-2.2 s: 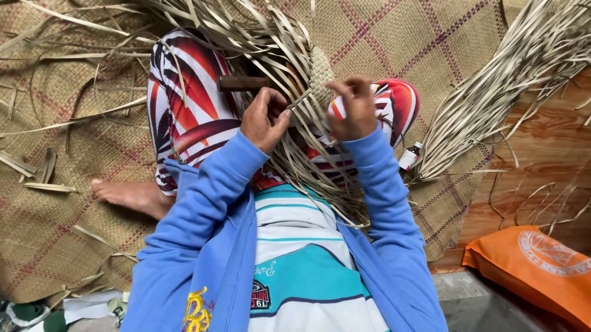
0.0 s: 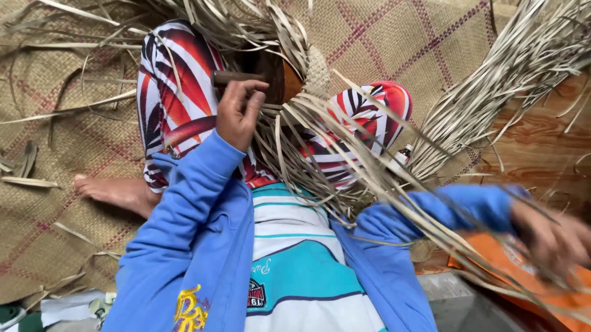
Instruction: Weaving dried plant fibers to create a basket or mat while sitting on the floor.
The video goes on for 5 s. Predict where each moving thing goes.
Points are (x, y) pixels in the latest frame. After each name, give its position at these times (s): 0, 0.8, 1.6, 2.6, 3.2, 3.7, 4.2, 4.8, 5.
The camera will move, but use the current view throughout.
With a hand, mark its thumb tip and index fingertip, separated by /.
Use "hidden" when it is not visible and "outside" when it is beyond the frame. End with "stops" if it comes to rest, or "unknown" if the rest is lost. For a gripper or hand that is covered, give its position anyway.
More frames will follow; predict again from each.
partly woven basket with long loose fibers: (305, 97) (298, 90) (300, 86) (302, 86) (297, 96) (290, 102) (304, 97) (292, 94) (292, 95)
left hand: (261, 95)/(263, 87) (284, 104)/(286, 99) (284, 101)/(293, 90) (286, 98)/(296, 82) (287, 60)/(288, 55) outside (321, 163)/(326, 121) (295, 112)/(271, 113) (289, 109)/(267, 106)
right hand: (563, 148)/(580, 133) (296, 109)/(295, 99) (291, 103)/(293, 99) (306, 101)/(302, 87) (294, 159)/(300, 154) (367, 234)/(386, 232) (345, 126)/(353, 113) (295, 100)/(304, 99) (295, 104)/(304, 105)

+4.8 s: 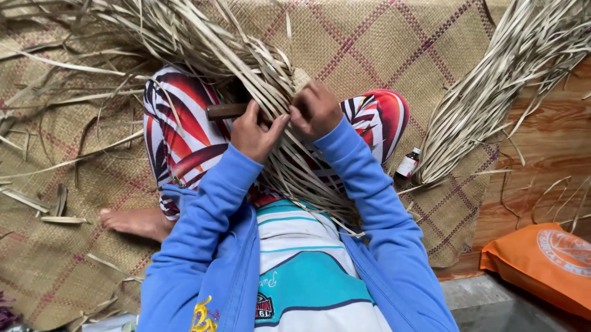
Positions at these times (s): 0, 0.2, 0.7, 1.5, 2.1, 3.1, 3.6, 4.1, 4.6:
partly woven basket with long loose fibers: (284, 100) (285, 100) (292, 106) (292, 109) (286, 107) (285, 101) (281, 98) (278, 102) (278, 82)
left hand: (290, 115)/(268, 119) (285, 114)/(265, 114) (283, 110)/(269, 95) (272, 133)/(268, 132) (272, 124)/(271, 124) (258, 128)/(256, 126) (266, 115)/(261, 108) (270, 112)/(264, 103) (268, 96)/(262, 82)
right hand: (288, 104)/(297, 102) (288, 107)/(297, 107) (210, 306)/(201, 305) (271, 190)/(261, 191) (285, 114)/(283, 110) (314, 85)/(311, 76) (287, 91)/(287, 86) (281, 119)/(280, 120) (275, 123)/(265, 115)

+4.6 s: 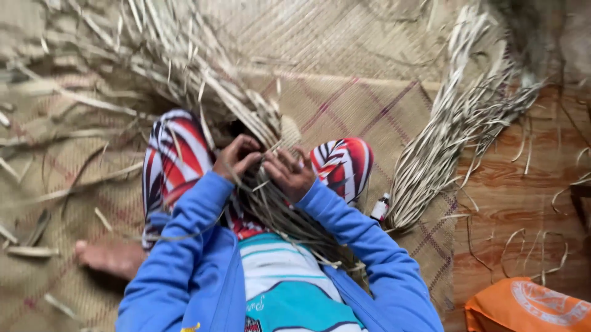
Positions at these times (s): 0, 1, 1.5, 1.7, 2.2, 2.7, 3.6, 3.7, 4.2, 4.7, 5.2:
partly woven basket with long loose fibers: (272, 143) (285, 132) (278, 139) (285, 150) (287, 159) (282, 159) (286, 149) stops
left hand: (262, 156)/(258, 146) (156, 133)/(136, 132) (137, 200)/(140, 203) (120, 209)/(122, 207) (162, 137)/(167, 134) (280, 155)/(258, 153) (330, 224)/(343, 212) (280, 171)/(288, 167) (274, 163)/(275, 156) stops
right hand: (270, 171)/(263, 161) (278, 157)/(269, 147) (274, 164)/(267, 149) (280, 172)/(273, 161) (294, 205)/(295, 202) (392, 283)/(390, 277) (284, 155)/(281, 144) (283, 152)/(277, 140) (278, 157)/(275, 150) (286, 166)/(280, 159) (287, 166)/(280, 157)

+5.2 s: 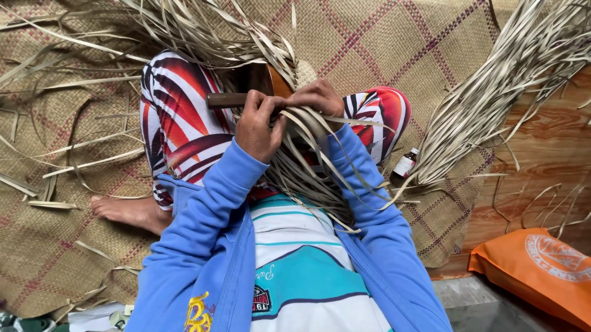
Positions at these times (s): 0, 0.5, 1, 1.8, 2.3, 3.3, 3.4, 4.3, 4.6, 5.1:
partly woven basket with long loose fibers: (297, 97) (297, 98) (294, 95) (295, 101) (292, 109) (283, 107) (286, 109) (278, 116) (288, 110) (285, 111)
left hand: (280, 115)/(285, 106) (277, 114)/(285, 100) (280, 110)/(293, 90) outside (240, 93)/(240, 89) (285, 116)/(271, 121) (283, 115)/(269, 122) (260, 139)/(262, 138) (167, 186)/(169, 180) (100, 159)/(108, 150)
right hand: (297, 117)/(289, 103) (297, 109)/(293, 97) (294, 95)/(301, 97) (410, 194)/(406, 191) (401, 145)/(421, 129) (286, 119)/(289, 117) (250, 176)/(249, 174) (263, 147)/(260, 140) (281, 136)/(273, 123) (279, 144)/(267, 128)

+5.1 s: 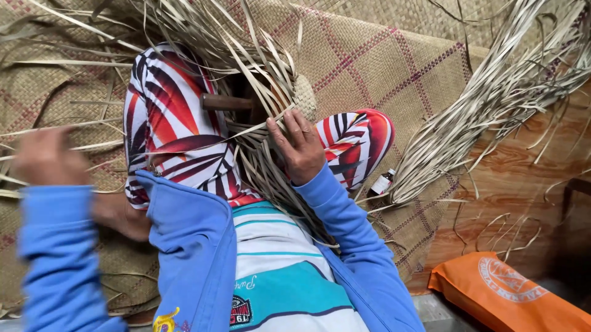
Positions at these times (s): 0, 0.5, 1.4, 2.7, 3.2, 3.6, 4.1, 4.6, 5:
left hand: (63, 134)/(74, 126) (265, 115)/(261, 120) (268, 115)/(265, 111) (260, 106)/(274, 101) (263, 106)/(269, 86) (265, 103)/(262, 80) (276, 107)/(277, 94) (272, 104)/(277, 92) (274, 101)/(278, 88)
right hand: (276, 138)/(267, 120) (284, 134)/(281, 114) (277, 128)/(274, 123) (284, 113)/(282, 103) (287, 112)/(282, 99) (289, 119)/(289, 112) (282, 86)/(287, 81) (291, 99)/(284, 100) (405, 179)/(415, 178)

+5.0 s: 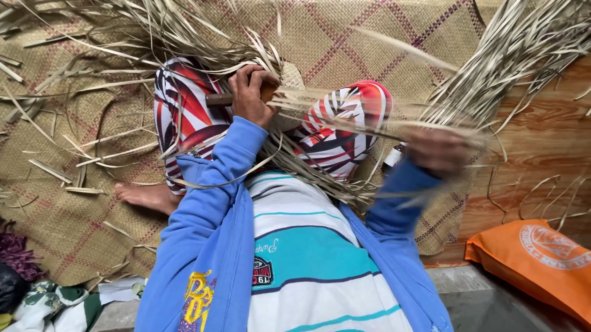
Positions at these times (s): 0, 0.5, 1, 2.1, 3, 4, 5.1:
left hand: (274, 93)/(273, 80) (272, 84)/(268, 76) (271, 67)/(264, 69) (273, 112)/(263, 120) (278, 118)/(270, 122) (267, 112)/(264, 107) (238, 151)/(254, 156)
right hand: (427, 151)/(439, 148) (490, 121)/(542, 149) (284, 142)/(293, 134) (278, 92)/(281, 86) (191, 255)/(190, 255) (273, 114)/(272, 115) (273, 133)/(259, 125)

